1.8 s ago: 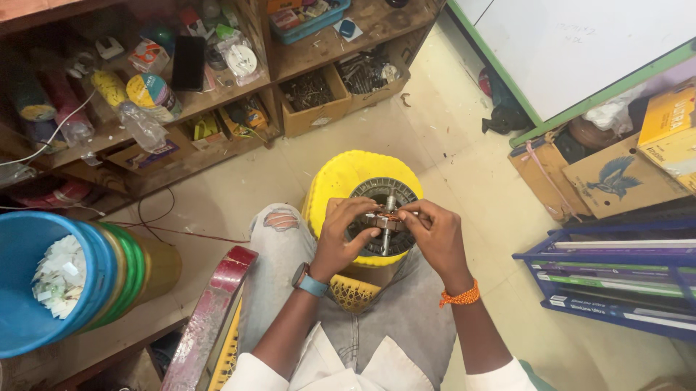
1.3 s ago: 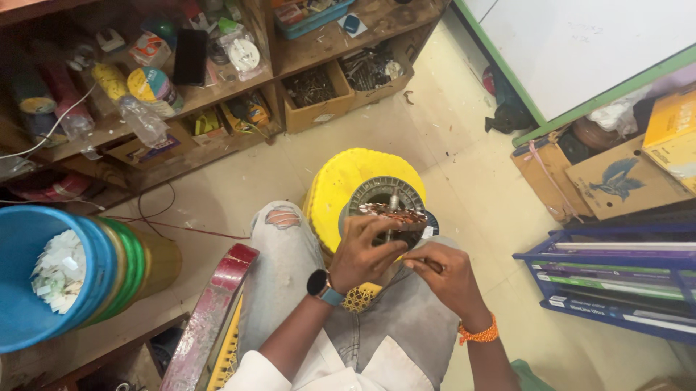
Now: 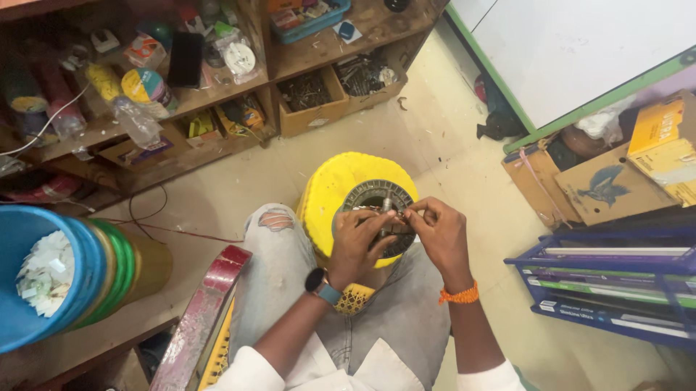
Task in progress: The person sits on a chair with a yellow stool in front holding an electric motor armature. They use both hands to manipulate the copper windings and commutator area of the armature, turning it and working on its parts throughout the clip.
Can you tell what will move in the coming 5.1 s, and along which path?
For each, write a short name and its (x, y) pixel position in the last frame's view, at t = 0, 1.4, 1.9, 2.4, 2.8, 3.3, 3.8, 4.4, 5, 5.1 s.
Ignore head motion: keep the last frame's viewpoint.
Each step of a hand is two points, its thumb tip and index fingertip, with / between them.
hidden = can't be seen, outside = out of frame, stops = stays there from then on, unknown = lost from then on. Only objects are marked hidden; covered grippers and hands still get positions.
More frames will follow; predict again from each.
left hand: (392, 240)/(391, 212) (380, 232)/(373, 237) (382, 234)/(377, 238) (389, 236)/(392, 218) (387, 242)/(398, 235) (381, 235)/(375, 239) (390, 239)/(389, 225) (392, 236)/(400, 221) (382, 237)/(376, 240) (381, 235)/(376, 237)
right hand: (409, 213)/(412, 212) (395, 215)/(397, 211) (405, 204)/(407, 201) (411, 242)/(414, 236) (391, 252)/(394, 249) (400, 224)/(404, 221) (412, 207)/(414, 206) (399, 246)/(404, 242) (407, 239)/(411, 235) (398, 223)/(402, 219)

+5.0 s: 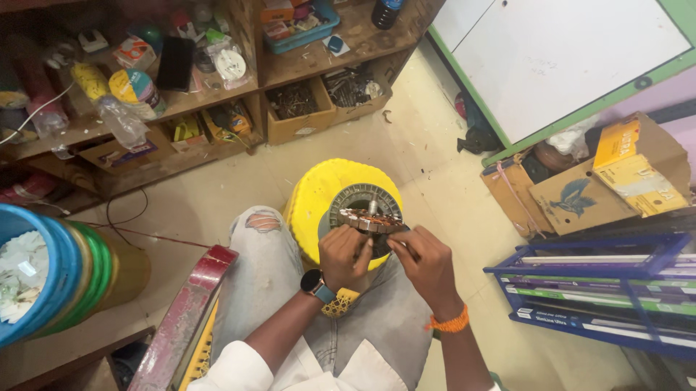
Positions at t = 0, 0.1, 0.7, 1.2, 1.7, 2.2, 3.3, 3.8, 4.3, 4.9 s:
left hand: (368, 241)/(362, 244) (367, 239)/(362, 240) (370, 240)/(371, 230) (376, 238)/(381, 221) (382, 246)/(378, 243) (368, 236)/(361, 241) (377, 240)/(384, 224) (376, 253)/(380, 244) (369, 237)/(364, 239) (379, 240)/(377, 216)
right hand: (392, 242)/(396, 239) (384, 226)/(387, 223) (397, 214)/(399, 212) (387, 245)/(393, 241) (383, 260)/(386, 257) (380, 212)/(382, 208) (390, 243)/(392, 237) (383, 268)/(385, 265) (374, 215)/(376, 212) (399, 222)/(400, 218)

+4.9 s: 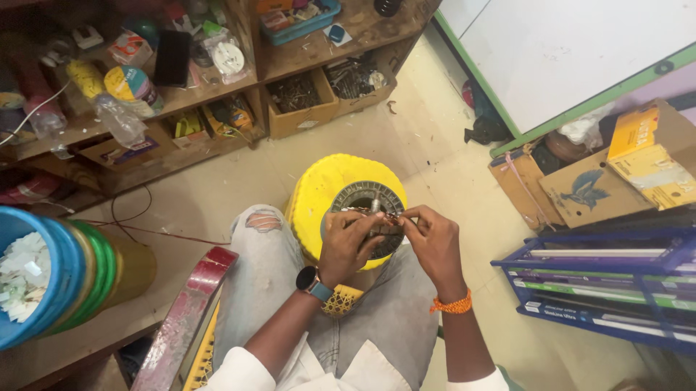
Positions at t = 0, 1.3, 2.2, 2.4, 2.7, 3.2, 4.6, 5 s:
left hand: (382, 238)/(380, 214) (369, 231)/(362, 238) (382, 238)/(386, 221) (382, 237)/(385, 220) (383, 236)/(387, 220) (376, 237)/(366, 246) (380, 238)/(383, 217) (380, 239)/(384, 226)
right hand: (403, 219)/(404, 215) (382, 208)/(385, 204) (399, 247)/(403, 241) (393, 246)/(397, 241) (388, 247)/(392, 242) (392, 262)/(394, 257) (399, 238)/(406, 237) (382, 248)/(386, 245)

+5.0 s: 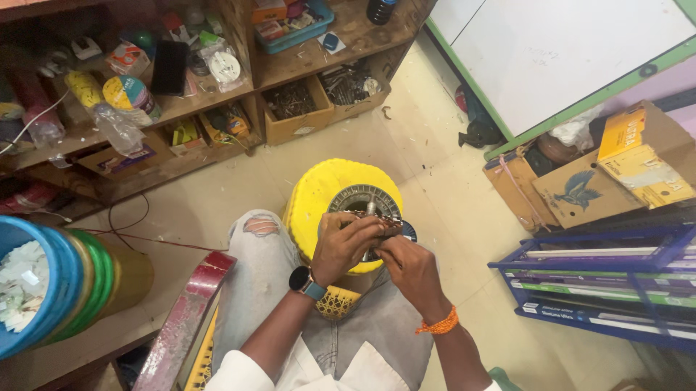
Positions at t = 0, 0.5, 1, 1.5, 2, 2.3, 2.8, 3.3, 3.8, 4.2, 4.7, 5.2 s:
left hand: (376, 242)/(380, 228) (372, 239)/(362, 248) (367, 236)/(358, 244) (378, 240)/(381, 217) (376, 245)/(382, 238) (373, 237)/(363, 248) (369, 236)/(364, 241) (377, 239)/(383, 223) (373, 246)/(384, 236) (369, 239)/(363, 246) (371, 236)/(365, 240) (382, 240)/(384, 220)
right hand: (379, 251)/(383, 247) (397, 253)/(401, 253) (378, 210)/(379, 208) (395, 235)/(400, 234) (380, 250)/(381, 247) (391, 254)/(396, 252) (379, 211)/(383, 209) (404, 230)/(407, 229) (381, 253)/(381, 249) (393, 252)/(396, 250) (382, 212)/(383, 209) (410, 223)/(411, 221)

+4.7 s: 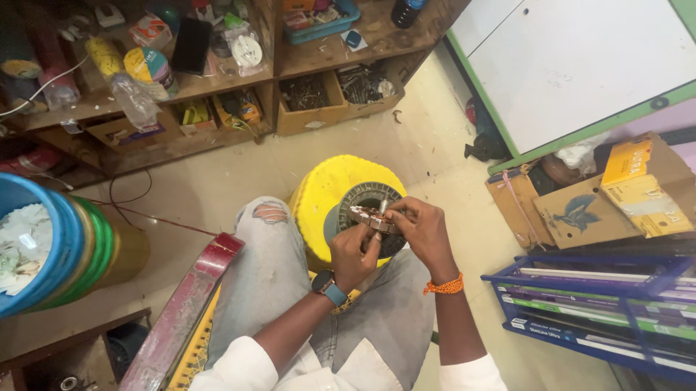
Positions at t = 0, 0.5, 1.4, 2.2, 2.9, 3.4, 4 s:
left hand: (377, 235)/(370, 238) (388, 240)/(393, 220) (382, 238)/(375, 240) (379, 244)/(382, 229) (387, 239)/(393, 225) (375, 239)/(370, 244) (376, 234)/(369, 240)
right hand: (390, 212)/(391, 209) (416, 226)/(417, 224) (392, 267)/(395, 266) (400, 213)/(406, 212) (390, 248)/(396, 247) (407, 252)/(412, 251) (395, 210)/(395, 208)

